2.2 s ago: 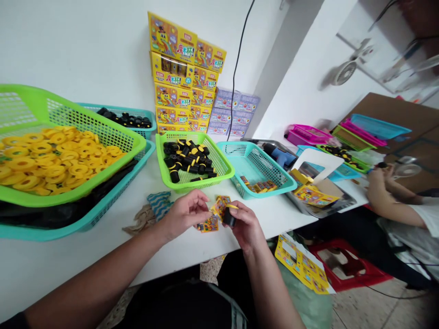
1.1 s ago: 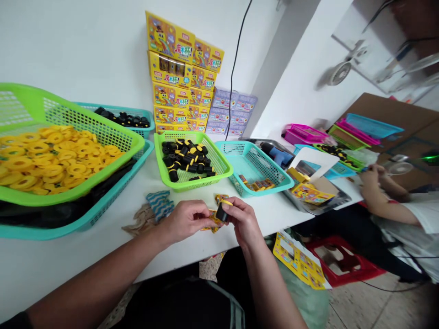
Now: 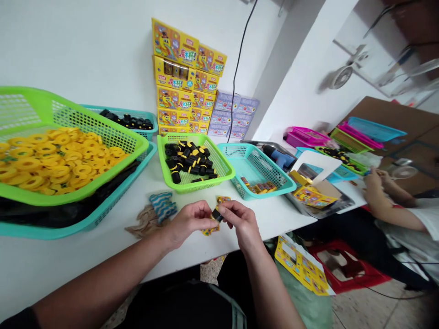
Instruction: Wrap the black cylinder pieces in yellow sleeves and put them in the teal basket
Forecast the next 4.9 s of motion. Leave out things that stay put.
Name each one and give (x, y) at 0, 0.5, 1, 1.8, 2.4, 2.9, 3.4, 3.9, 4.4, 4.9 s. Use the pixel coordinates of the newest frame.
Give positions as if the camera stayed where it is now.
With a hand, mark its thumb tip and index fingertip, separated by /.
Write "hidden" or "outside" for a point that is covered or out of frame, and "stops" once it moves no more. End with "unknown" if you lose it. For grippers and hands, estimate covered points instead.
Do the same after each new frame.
black cylinder with yellow cap: (217, 215) (214, 215) (212, 217) (208, 212) (205, 211) (207, 210) (206, 211) (207, 211) (210, 206) hidden
yellow printed sleeve: (212, 220) (210, 223) (208, 221) (208, 208) (205, 205) (205, 205) (206, 204) (207, 206) (209, 204) hidden
left hand: (219, 223)/(212, 219) (213, 213)/(211, 214) (212, 204)/(213, 208) (207, 199)/(212, 209) (204, 195)/(209, 202) (204, 198)/(209, 201) (207, 201)/(211, 207) (209, 203)/(211, 208) (208, 199)/(208, 203) (206, 206)/(200, 211)
right hand: (220, 208)/(219, 210) (215, 214)/(214, 210) (214, 214)/(211, 209) (211, 220)/(208, 209) (209, 215)/(207, 201) (210, 213)/(209, 203) (212, 215)/(207, 208) (213, 213)/(211, 208) (207, 213)/(211, 202) (252, 175)/(255, 172)

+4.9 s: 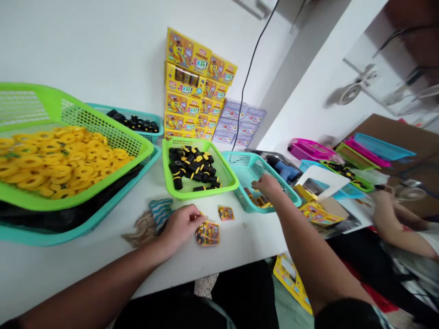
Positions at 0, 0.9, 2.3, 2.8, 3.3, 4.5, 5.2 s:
black cylinder with yellow cap: hidden hidden hidden hidden (220, 217) (228, 222) (225, 226)
yellow printed sleeve: hidden (206, 227) (205, 217) (203, 214) (209, 219) (215, 226) (213, 229)
left hand: (207, 218)/(200, 222) (201, 221)/(200, 225) (205, 210)/(197, 222) (208, 215)/(196, 218) (212, 224)/(206, 223) (217, 235)/(212, 227) (216, 230)/(211, 227)
right hand: (255, 186)/(258, 183) (210, 236)/(216, 226) (216, 192)/(217, 195) (200, 190)/(199, 185) (220, 219)/(219, 216) (230, 224)/(228, 219) (224, 231)/(225, 225)

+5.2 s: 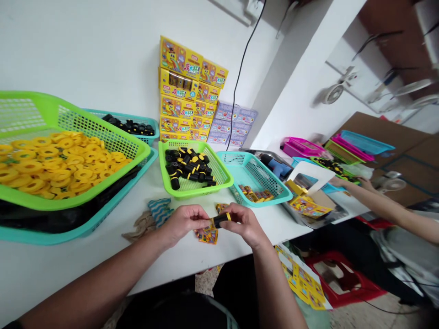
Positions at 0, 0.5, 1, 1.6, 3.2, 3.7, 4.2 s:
black cylinder with yellow cap: (222, 219) (218, 214) (210, 221) (213, 217) (206, 219) (204, 214) (202, 216)
yellow printed sleeve: (211, 223) (211, 220) (203, 227) (207, 220) (207, 221) (204, 208) (204, 208)
left hand: (213, 223)/(208, 222) (214, 220)/(213, 220) (213, 215)/(207, 220) (209, 210)/(206, 214) (201, 211)/(209, 211) (202, 205)/(206, 207) (202, 207)/(206, 209)
right hand: (221, 223)/(222, 219) (215, 222)/(220, 212) (209, 229)/(213, 219) (205, 224)/(206, 206) (208, 220)/(206, 210) stops

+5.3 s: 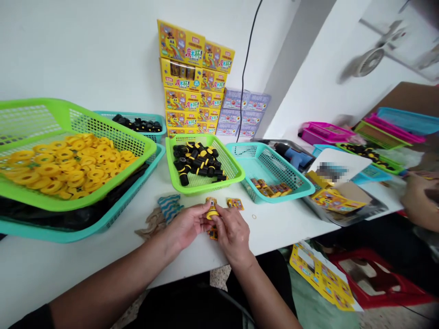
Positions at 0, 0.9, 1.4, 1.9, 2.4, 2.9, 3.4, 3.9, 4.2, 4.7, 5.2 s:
yellow printed sleeve: (211, 207) (212, 206) (212, 207) (213, 206) (209, 207) (209, 209) (211, 210) (210, 215) (210, 216) (207, 222) (209, 225)
left hand: (210, 202)/(214, 205) (212, 205)/(216, 207) (212, 204)/(215, 209) (212, 207)/(216, 207) (211, 205)/(212, 208) (211, 205)/(208, 205) (210, 205)/(206, 205) (214, 210)/(210, 211) (215, 208)/(212, 212) (215, 206)/(211, 209) (217, 208)/(210, 215)
right hand: (217, 217)/(214, 206) (217, 216)/(215, 207) (217, 217)/(215, 207) (220, 216)/(218, 206) (216, 218)/(212, 211) (212, 218)/(215, 208) (217, 219)/(218, 208) (221, 216)/(220, 206) (220, 216)/(220, 207) (217, 217)/(214, 212) (218, 215)/(215, 221)

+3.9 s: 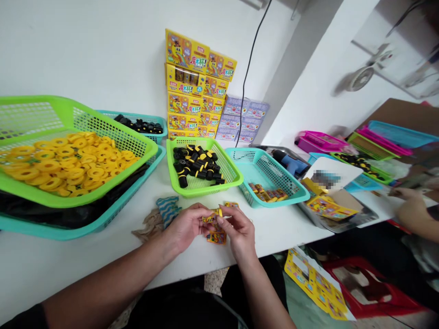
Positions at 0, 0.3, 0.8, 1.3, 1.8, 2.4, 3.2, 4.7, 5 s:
black cylinder with yellow cap: (215, 215) (216, 216) (208, 221) (210, 224) (213, 226) (214, 218) (212, 216) hidden hidden
yellow printed sleeve: (209, 218) (209, 218) (206, 224) (208, 227) (209, 230) (212, 214) (210, 212) hidden hidden
right hand: (219, 218)/(219, 209) (219, 219)/(219, 210) (216, 220)/(212, 215) (217, 218)/(214, 223) (214, 225)/(216, 221) (217, 221)/(217, 211) (208, 223)/(213, 213) (217, 219)/(223, 225) (219, 219)/(222, 221)

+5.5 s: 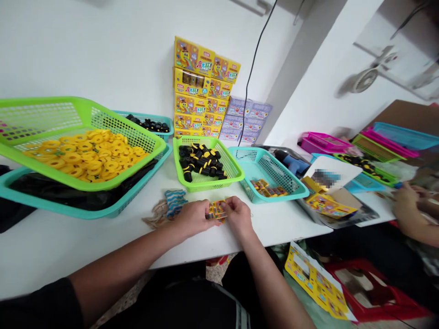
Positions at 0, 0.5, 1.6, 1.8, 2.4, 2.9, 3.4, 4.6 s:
yellow printed sleeve: hidden (223, 202) (212, 206) (208, 201) (207, 199) (210, 202) (214, 209) (217, 212)
left hand: (217, 219)/(208, 215) (218, 211)/(213, 210) (212, 198)/(209, 207) (208, 194)/(206, 203) (210, 196)/(206, 204) (214, 203)/(206, 205) (217, 212)/(211, 211) (219, 215)/(220, 209)
right hand: (224, 203)/(224, 206) (228, 197)/(228, 202) (217, 203)/(221, 211) (219, 206)/(221, 210) (224, 176)/(224, 174) (221, 175)/(221, 170) (225, 208)/(226, 205) (226, 213)/(228, 209)

